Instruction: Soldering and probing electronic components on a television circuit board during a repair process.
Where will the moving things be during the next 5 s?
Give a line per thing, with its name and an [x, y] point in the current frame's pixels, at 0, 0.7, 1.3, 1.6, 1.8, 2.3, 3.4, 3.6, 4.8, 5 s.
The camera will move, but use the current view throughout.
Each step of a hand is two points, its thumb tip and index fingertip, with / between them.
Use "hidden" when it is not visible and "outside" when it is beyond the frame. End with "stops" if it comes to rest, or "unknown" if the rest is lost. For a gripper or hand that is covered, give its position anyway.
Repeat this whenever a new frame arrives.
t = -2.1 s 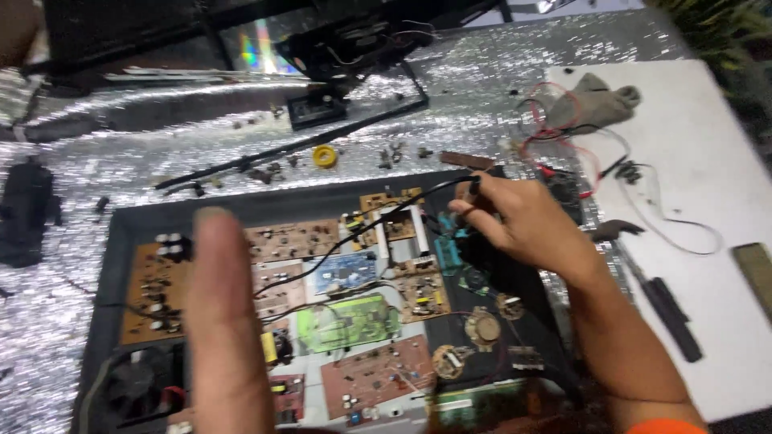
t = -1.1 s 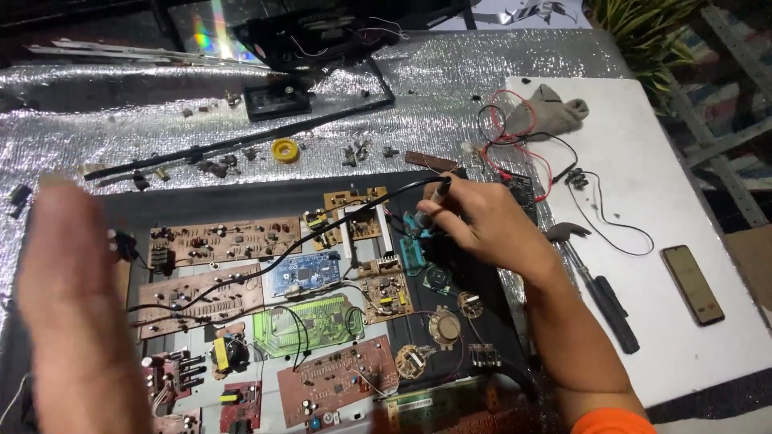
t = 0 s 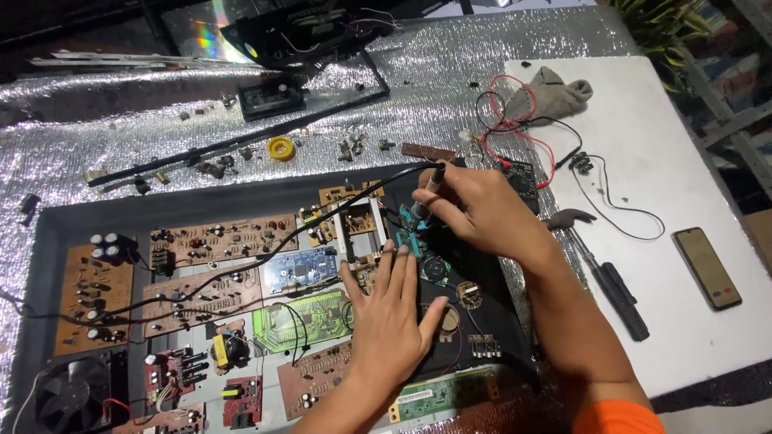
corded soldering iron with grey handle: [431, 189] [428, 189] [427, 189] [428, 189] [426, 189] [427, 188] [427, 190] [426, 190] [444, 196] [448, 194]
right hand: [421, 199]/[423, 188] [417, 198]/[421, 190] [417, 199]/[420, 191] [417, 198]/[421, 190] [416, 198]/[420, 190] [417, 198]/[421, 189] [416, 198]/[421, 191] [416, 198]/[421, 191] [432, 201]/[443, 200] [437, 204]/[444, 195]

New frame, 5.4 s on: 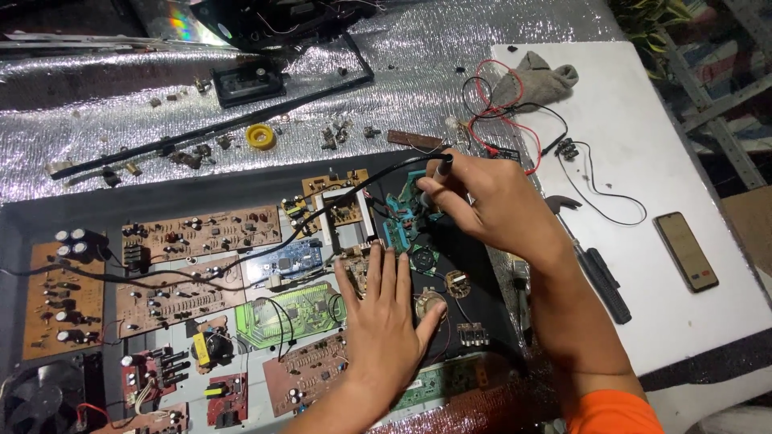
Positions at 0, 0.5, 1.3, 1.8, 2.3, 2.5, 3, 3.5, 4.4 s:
left hand: [447, 307]/[405, 251] [453, 307]/[412, 249] [458, 346]/[411, 286] [458, 340]/[415, 279] [469, 325]/[424, 263] [468, 320]/[424, 260] [466, 300]/[418, 240] [463, 283]/[412, 234] [462, 275]/[413, 223]

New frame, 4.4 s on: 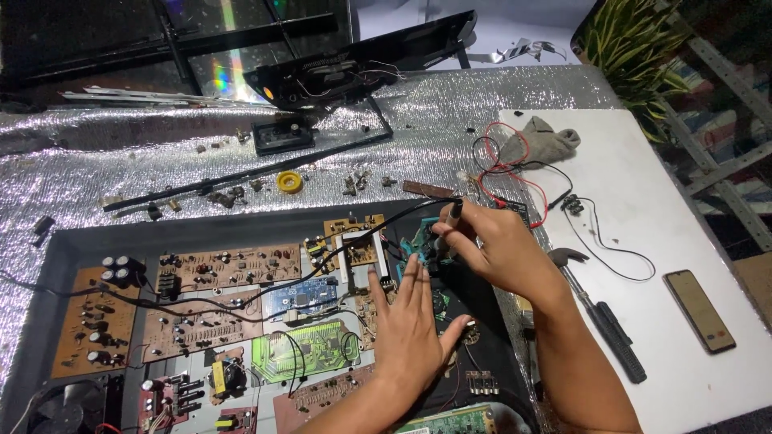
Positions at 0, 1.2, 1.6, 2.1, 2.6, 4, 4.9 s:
corded soldering iron with grey handle: [450, 222] [450, 224] [451, 224] [453, 226] [458, 226] [467, 260] [464, 261]
left hand: [471, 321]/[425, 268] [471, 319]/[424, 269] [471, 321]/[425, 269] [469, 321]/[425, 269] [470, 320]/[424, 275] [478, 364]/[436, 300] [478, 363]/[436, 301]
right hand: [440, 234]/[448, 228] [440, 235]/[446, 228] [442, 235]/[446, 227] [443, 236]/[449, 229] [449, 232]/[456, 230] [459, 269]/[459, 257] [455, 272]/[454, 258]

